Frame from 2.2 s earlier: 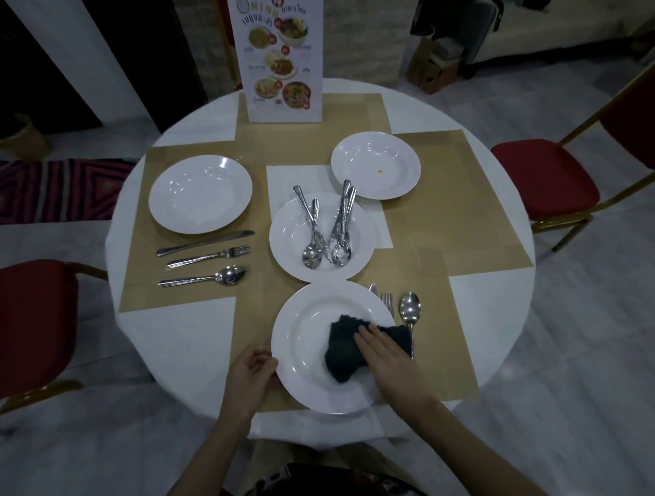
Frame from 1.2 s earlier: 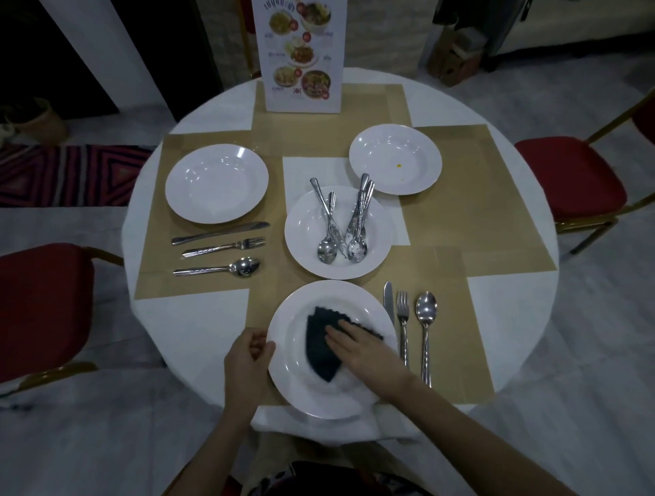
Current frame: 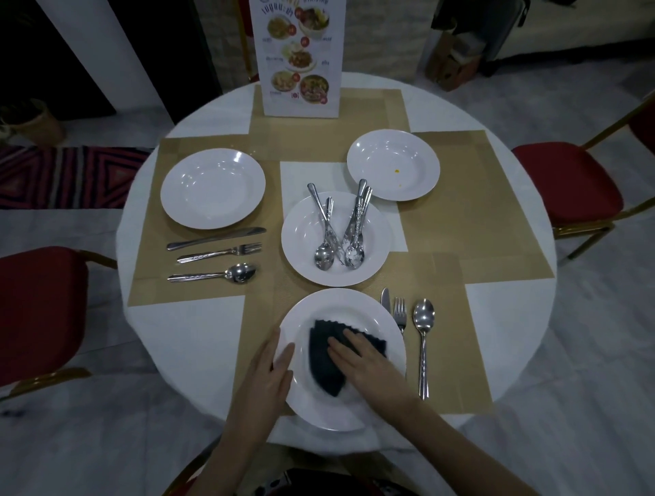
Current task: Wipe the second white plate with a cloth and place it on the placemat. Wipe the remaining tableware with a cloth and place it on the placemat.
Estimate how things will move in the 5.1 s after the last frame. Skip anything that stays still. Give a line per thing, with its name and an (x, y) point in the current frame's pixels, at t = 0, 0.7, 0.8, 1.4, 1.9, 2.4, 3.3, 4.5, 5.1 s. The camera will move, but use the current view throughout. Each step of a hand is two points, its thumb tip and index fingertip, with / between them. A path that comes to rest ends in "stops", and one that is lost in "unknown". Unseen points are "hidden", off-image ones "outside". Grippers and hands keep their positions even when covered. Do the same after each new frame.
dark green cloth: (337, 354) (355, 358) (357, 345) (344, 354) (360, 339) (381, 345) (492, 306) (542, 225) (484, 198)
white plate: (340, 359) (332, 361) (333, 358) (320, 357) stops
left hand: (288, 362)/(291, 345) (276, 363)/(278, 336) (276, 363)/(279, 336) (265, 367)/(265, 339) (262, 364)/(264, 342) (290, 332)/(298, 320) (450, 304)/(438, 289) (502, 257)/(511, 244) (422, 234)/(418, 229)
right hand: (364, 391)/(340, 357) (387, 391)/(363, 365) (388, 381)/(365, 350) (374, 403)/(348, 360) (386, 351)/(365, 325) (384, 340)/(380, 332) (494, 299)/(486, 297) (539, 219)/(535, 222) (480, 194)/(475, 196)

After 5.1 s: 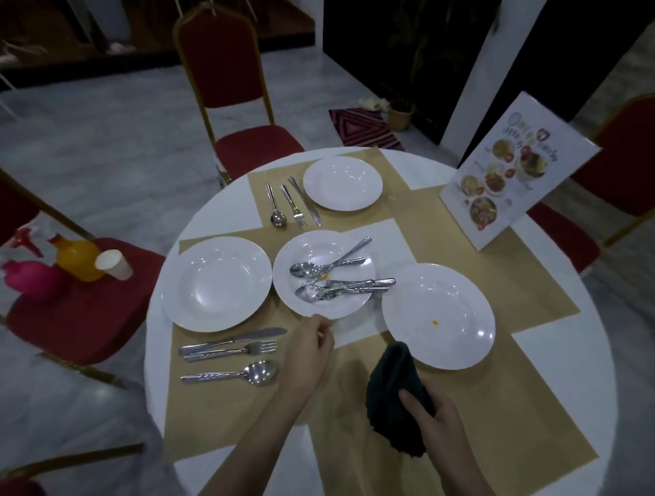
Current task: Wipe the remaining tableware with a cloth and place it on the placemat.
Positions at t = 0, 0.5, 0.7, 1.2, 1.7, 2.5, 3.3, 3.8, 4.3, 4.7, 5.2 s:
dark green cloth: (397, 399) (408, 370) (407, 348) (430, 328) (417, 326) (432, 407) (516, 403) (527, 391) (509, 396) (527, 397) (546, 369)
silver spoon: (338, 291) (338, 291) (339, 289) (333, 298) (337, 311) hidden (516, 426) (509, 415) (508, 428) (525, 432) (520, 437)
left hand: (327, 329)/(332, 326) (335, 292)/(339, 299) (339, 279)/(347, 294) (339, 287)/(333, 296) (342, 307)/(346, 311) (440, 430)/(459, 444) (526, 436)/(543, 458) (520, 420)/(537, 441) (525, 438)/(546, 462) (540, 440)/(564, 463) (532, 447)/(536, 463)
right hand: (399, 391)/(395, 385) (409, 368)/(405, 361) (409, 345)/(405, 342) (431, 323)/(425, 322) (419, 320)/(413, 319) (429, 408)/(433, 403) (508, 390)/(502, 400) (526, 381)/(510, 392) (503, 398)/(502, 405) (516, 401)/(517, 404) (549, 381)/(545, 377)

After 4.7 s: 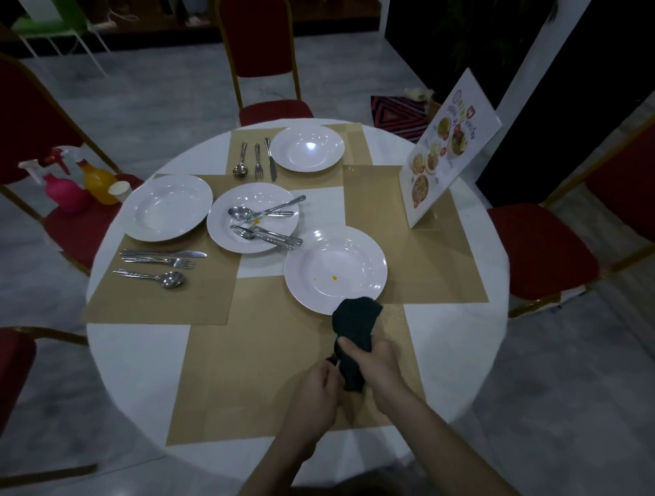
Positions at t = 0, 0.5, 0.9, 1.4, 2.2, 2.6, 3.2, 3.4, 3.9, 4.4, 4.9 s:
dark green cloth: (354, 337) (379, 318) (371, 330) (355, 348) (349, 352) (365, 348) (425, 376) (403, 386) (392, 376) (399, 387) (401, 387)
silver spoon: (334, 361) (338, 370) (352, 364) (345, 368) (337, 368) (345, 384) (385, 380) (386, 372) (385, 365) stops
left hand: (334, 364)/(342, 384) (330, 371)/(332, 387) (345, 365)/(345, 381) (339, 367)/(346, 357) (333, 369)/(335, 375) (332, 383)/(341, 398) (384, 389)/(385, 398) (385, 380)/(389, 392) (385, 379)/(393, 377) (383, 350)/(396, 369) (386, 372)/(390, 375)
right hand: (340, 337)/(344, 341) (374, 327)/(379, 326) (366, 330)/(374, 323) (350, 351)/(356, 338) (346, 353)/(352, 337) (361, 346)/(369, 338) (419, 371)/(429, 363) (398, 380)/(406, 375) (389, 373)/(393, 364) (389, 381)/(394, 383) (384, 380)/(392, 381)

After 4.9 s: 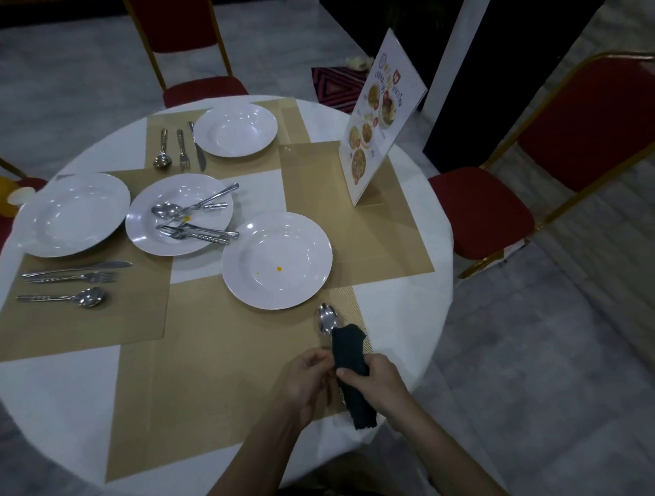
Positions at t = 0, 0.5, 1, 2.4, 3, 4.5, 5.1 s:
dark green cloth: (353, 372) (357, 376) (372, 373) (230, 275) (223, 275) (209, 293) (268, 317)
silver spoon: (334, 351) (336, 347) (334, 350) (352, 356) stops
silver fork: (194, 235) (194, 235) hidden (184, 231) (175, 231) (150, 262) (227, 318)
silver fork: hidden hidden hidden (188, 230) (175, 230) (173, 243) (173, 243)
left hand: (338, 360)/(342, 363) (336, 356)/(340, 358) (338, 357)/(335, 360) (208, 260)/(215, 247) (175, 260)/(185, 245) (157, 264)/(154, 273) (224, 344)/(224, 365)
right hand: (336, 368)/(345, 368) (344, 378)/(350, 376) (360, 370)/(367, 375) (229, 262)/(233, 266) (222, 261)/(226, 265) (210, 277)/(210, 280) (273, 301)/(268, 303)

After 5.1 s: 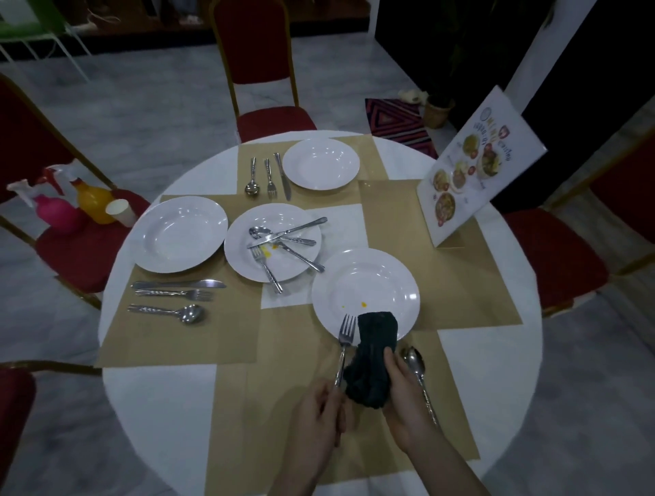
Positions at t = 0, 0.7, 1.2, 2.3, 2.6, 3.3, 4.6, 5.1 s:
dark green cloth: (372, 359) (406, 364) (424, 359) (415, 359) (413, 353) (409, 358) (401, 384) (387, 379)
silver fork: (342, 358) (423, 428) (441, 432) (426, 404) (438, 416) (414, 386) (408, 416) (395, 408)
left hand: (338, 385)/(340, 407) (403, 429)/(409, 452) (419, 431)/(419, 457) (404, 408)/(408, 434) (417, 413)/(418, 436) (405, 402)/(415, 416) (373, 365)/(377, 383) (360, 350)/(365, 367)
right hand: (381, 345)/(368, 343) (406, 354)/(395, 354) (416, 353)/(407, 361) (424, 349)/(402, 361) (406, 347)/(395, 356) (398, 358)/(386, 366) (395, 396)/(385, 396) (377, 389)/(371, 395)

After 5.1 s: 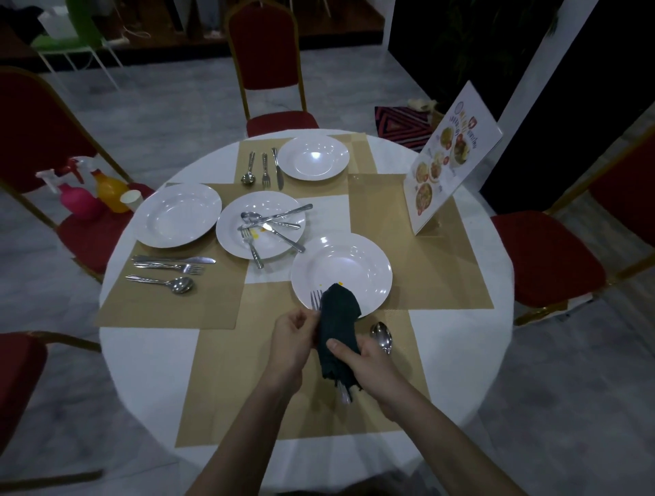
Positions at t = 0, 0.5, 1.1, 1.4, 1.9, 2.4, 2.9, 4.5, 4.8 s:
dark green cloth: (339, 334) (351, 350) (443, 369) (446, 378) (422, 359) (361, 302) (310, 269) (309, 283) (322, 285)
silver fork: (329, 345) (336, 347) (362, 376) (376, 374) (379, 374) (379, 374) hidden hidden hidden
silver table knife: (283, 236) (283, 236) (283, 236) (283, 236) (283, 236) (283, 236) (283, 236) (259, 250) (295, 267)
left hand: (318, 310)/(322, 326) (323, 320)/(329, 332) (356, 347)/(353, 361) (367, 346)/(359, 351) (357, 345)/(352, 351) (295, 326)/(296, 333) (258, 270)/(260, 277) (251, 262)/(252, 265) (284, 288)/(293, 299)
right hand: (328, 342)/(323, 348) (339, 357)/(336, 355) (433, 379)/(426, 375) (436, 390)/(431, 383) (421, 373)/(419, 362) (345, 306)/(352, 308) (308, 264)/(305, 266) (312, 275)/(317, 278) (323, 274)/(328, 279)

